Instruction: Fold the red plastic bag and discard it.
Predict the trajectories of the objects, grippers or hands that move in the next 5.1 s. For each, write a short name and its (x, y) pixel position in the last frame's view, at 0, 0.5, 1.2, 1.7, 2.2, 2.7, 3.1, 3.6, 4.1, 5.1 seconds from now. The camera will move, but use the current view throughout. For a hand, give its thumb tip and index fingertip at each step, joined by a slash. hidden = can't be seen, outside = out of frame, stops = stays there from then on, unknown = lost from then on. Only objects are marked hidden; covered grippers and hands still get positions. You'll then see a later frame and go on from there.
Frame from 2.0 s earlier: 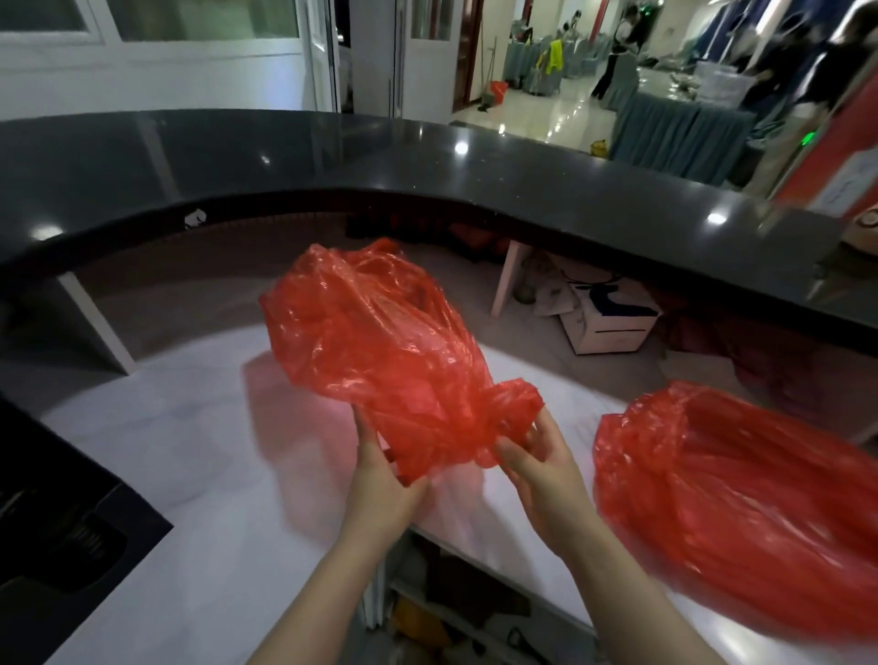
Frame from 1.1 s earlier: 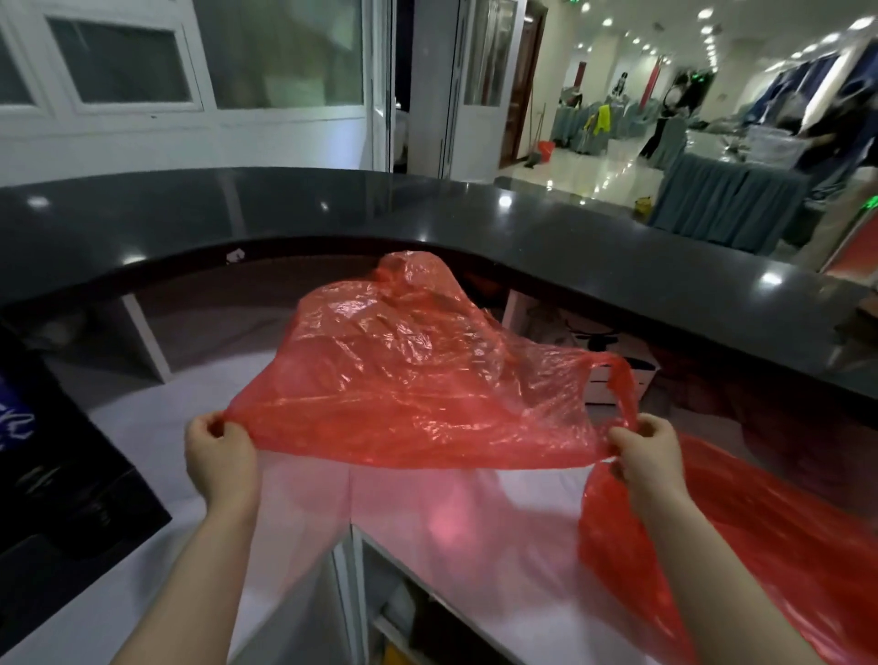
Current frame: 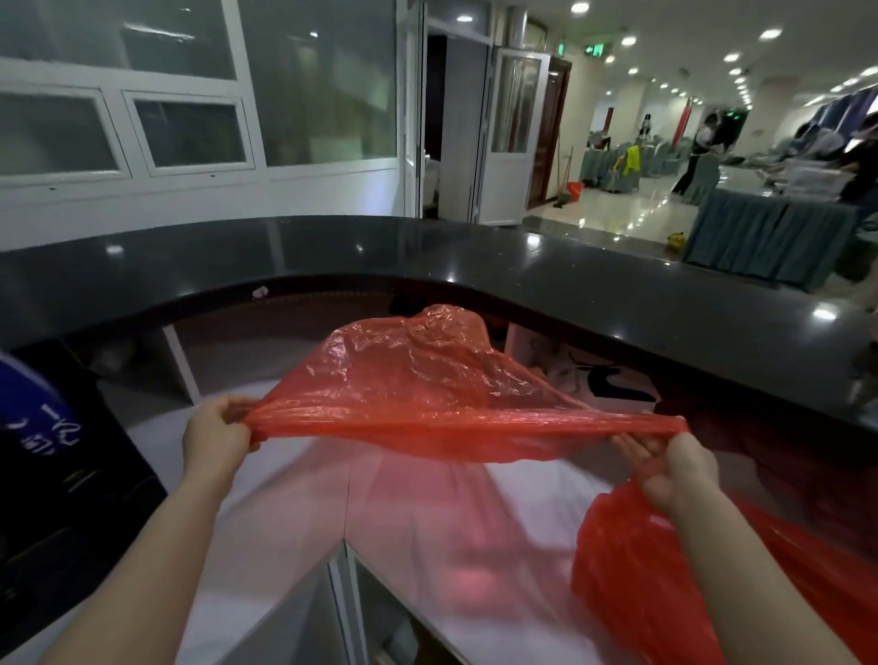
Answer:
red plastic bag: (432, 391) (421, 420) (407, 445) (406, 446) (404, 441) (413, 454) (412, 463) (390, 469) (379, 472) (377, 478)
left hand: (240, 433)/(258, 404) (267, 503)/(284, 452) (308, 543)/(319, 478) (312, 543)/(302, 478) (320, 531)/(291, 472) (293, 536)/(300, 477) (249, 549)/(288, 500) (300, 580)/(296, 518) (297, 587)/(300, 527) (270, 392)/(284, 376)
right hand: (657, 431)/(636, 421) (581, 453)/(649, 397) (466, 532)/(468, 485) (363, 533)/(365, 514) (385, 487)/(378, 490) (527, 533)/(519, 521) (559, 566)/(547, 538) (566, 587)/(543, 538) (461, 603)/(456, 549) (476, 379)/(473, 370)

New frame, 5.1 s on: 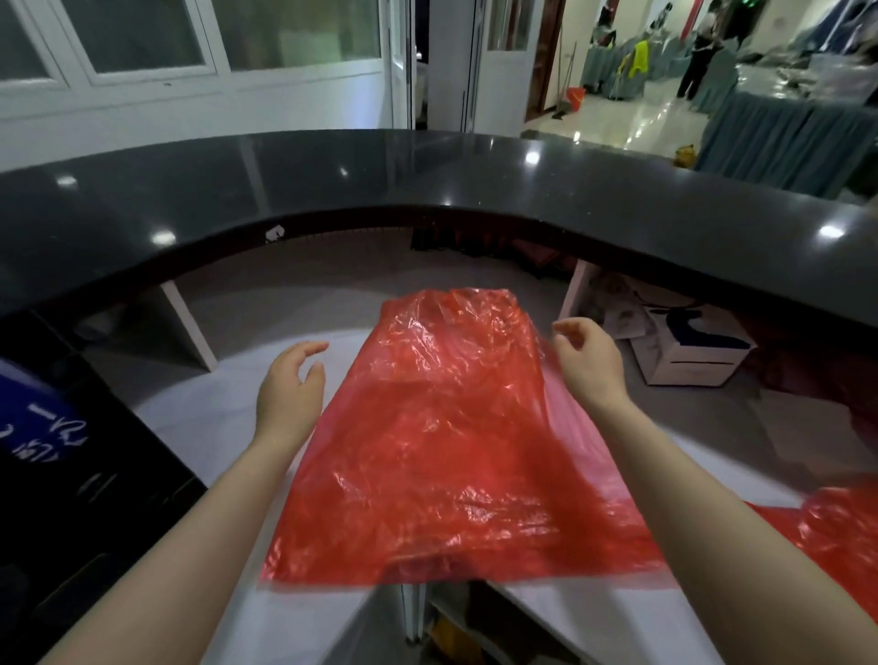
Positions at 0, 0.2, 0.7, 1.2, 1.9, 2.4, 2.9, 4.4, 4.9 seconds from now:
red plastic bag: (446, 452) (446, 452) (458, 455) (443, 442) (461, 436) (478, 446) (468, 445) (462, 442) (433, 466)
left hand: (313, 363)/(325, 341) (338, 336)/(348, 327) (402, 363)/(418, 341) (367, 342)/(350, 337) (354, 348)/(376, 339) (347, 356)/(349, 359) (351, 327)/(343, 338) (373, 305)/(366, 329) (341, 307)/(337, 303)
right hand: (559, 335)/(552, 324) (525, 368)/(520, 340) (499, 351)/(486, 345) (621, 348)/(614, 336) (620, 358)/(620, 365) (665, 357)/(667, 347) (665, 366)/(658, 362) (435, 316)/(434, 328) (469, 373)/(474, 387)

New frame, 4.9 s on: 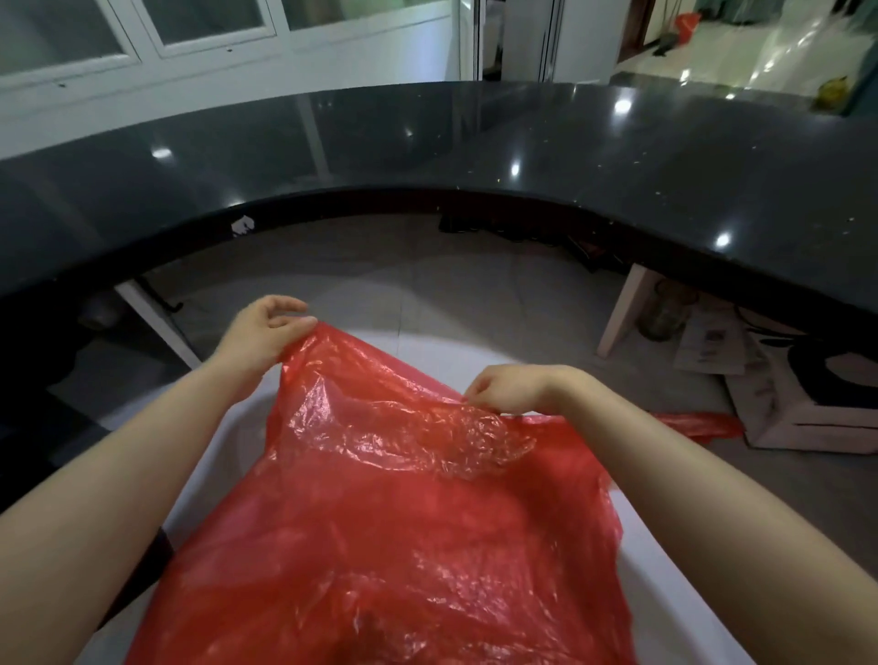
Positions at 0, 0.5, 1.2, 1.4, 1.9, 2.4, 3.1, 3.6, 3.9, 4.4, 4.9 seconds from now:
red plastic bag: (405, 528) (420, 510) (419, 506) (438, 497) (448, 491) (446, 488) (453, 514) (451, 518) (456, 527) (451, 529) (440, 555)
left hand: (313, 318)/(310, 312) (309, 354)/(314, 362) (347, 364)/(345, 348) (388, 391)/(378, 359) (393, 413)/(379, 354) (358, 413)/(339, 359) (352, 492)/(322, 430) (335, 532)/(304, 450) (334, 602)/(305, 515) (333, 591)/(306, 504) outside/(318, 559)
right hand: (467, 408)/(473, 425) (551, 436)/(574, 431) (623, 390)/(624, 398) (547, 367)/(552, 353) (541, 405)/(565, 363) (551, 385)/(579, 345) (463, 448)/(483, 390) (385, 521)/(408, 442) (372, 597)/(393, 512) (534, 571)/(549, 504) outside/(519, 589)

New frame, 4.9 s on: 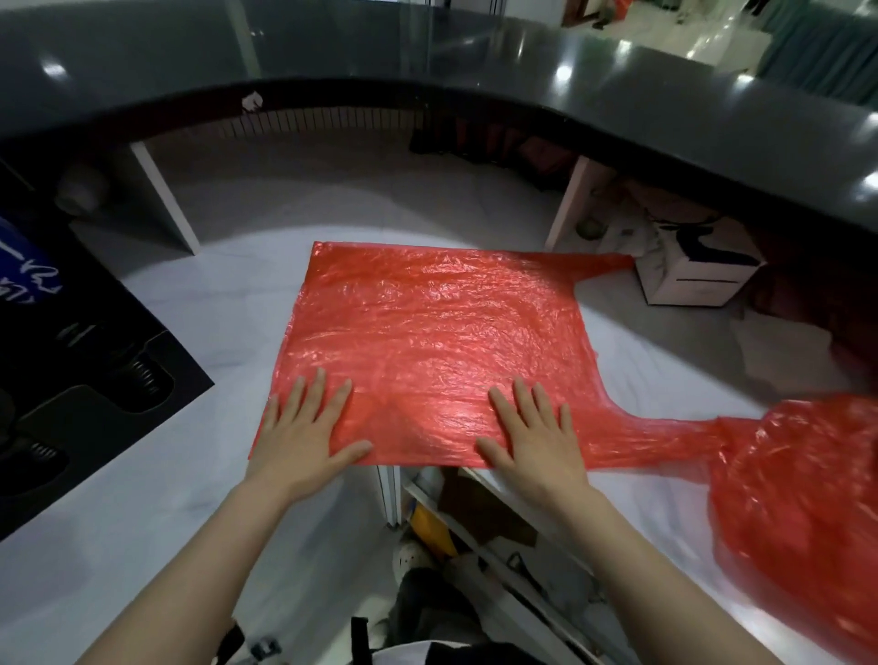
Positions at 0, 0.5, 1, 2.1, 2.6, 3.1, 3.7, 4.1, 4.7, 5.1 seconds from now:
red plastic bag: (439, 357) (446, 358) (436, 362) (407, 347) (382, 319) (387, 312) (440, 348) (430, 350) (441, 324) (434, 337)
left hand: (370, 437)/(340, 372) (364, 455)/(327, 371) (343, 457)/(322, 380) (249, 377)/(258, 366) (207, 341)/(224, 341) (201, 342)/(215, 340) (274, 355)/(294, 383) (269, 370)/(270, 372) (262, 362)/(284, 377) (269, 355)/(280, 377)
right hand: (478, 434)/(494, 381) (605, 429)/(619, 392) (496, 483)/(514, 410) (597, 381)/(582, 377) (581, 372)/(587, 360) (525, 296)/(525, 289) (584, 335)/(578, 328) (565, 329)/(575, 331) (568, 326)/(566, 332) (563, 328)/(567, 324)

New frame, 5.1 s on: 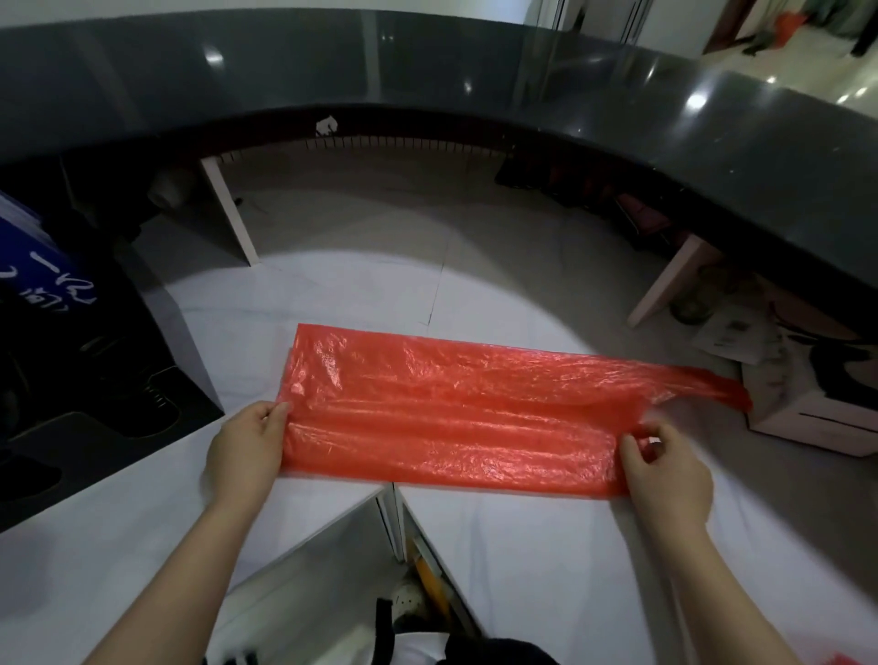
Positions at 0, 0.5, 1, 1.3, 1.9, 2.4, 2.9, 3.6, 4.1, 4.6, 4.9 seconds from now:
red plastic bag: (464, 415) (479, 415) (474, 426) (473, 422) (462, 420) (481, 407) (467, 394) (452, 410) (405, 415) (416, 410) (446, 398)
left hand: (282, 398)/(289, 422) (325, 397)/(304, 354) (401, 386)/(382, 342) (400, 385)/(381, 340) (402, 376)/(385, 332) (419, 355)/(409, 312) (394, 321)/(396, 285) (349, 385)/(347, 339) (294, 435)/(271, 390) (313, 446)/(313, 424) (304, 481)/(322, 444)
right hand: (625, 437)/(631, 433) (644, 434)/(655, 431) (632, 394)/(629, 427) (641, 386)/(648, 390) (435, 391)/(444, 347) (617, 390)/(643, 362) (610, 376)/(650, 343) (509, 415)/(528, 382) (495, 482)/(519, 438) (422, 489)/(425, 447) (436, 499)/(450, 446)

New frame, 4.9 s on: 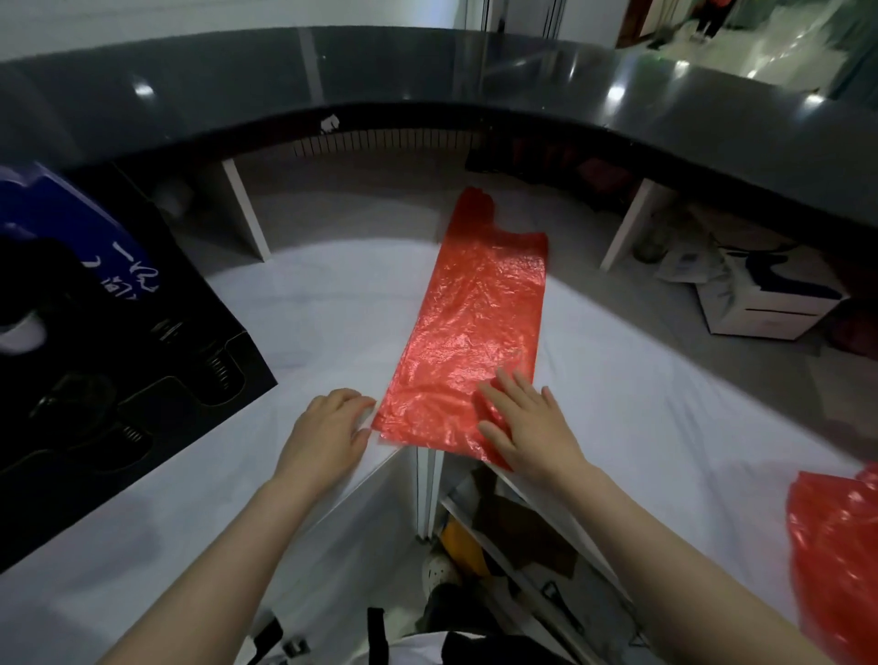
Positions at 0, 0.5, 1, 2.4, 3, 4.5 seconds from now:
left hand: (363, 425)/(371, 394) (413, 449)/(406, 395) (404, 440)/(399, 402) (388, 447)/(392, 410) (394, 459)/(400, 441) (405, 415)/(397, 419)
right hand: (480, 417)/(481, 377) (476, 410)/(473, 372) (430, 393)/(430, 352) (498, 486)/(507, 437) (530, 454)/(518, 445) (522, 403)/(519, 407)

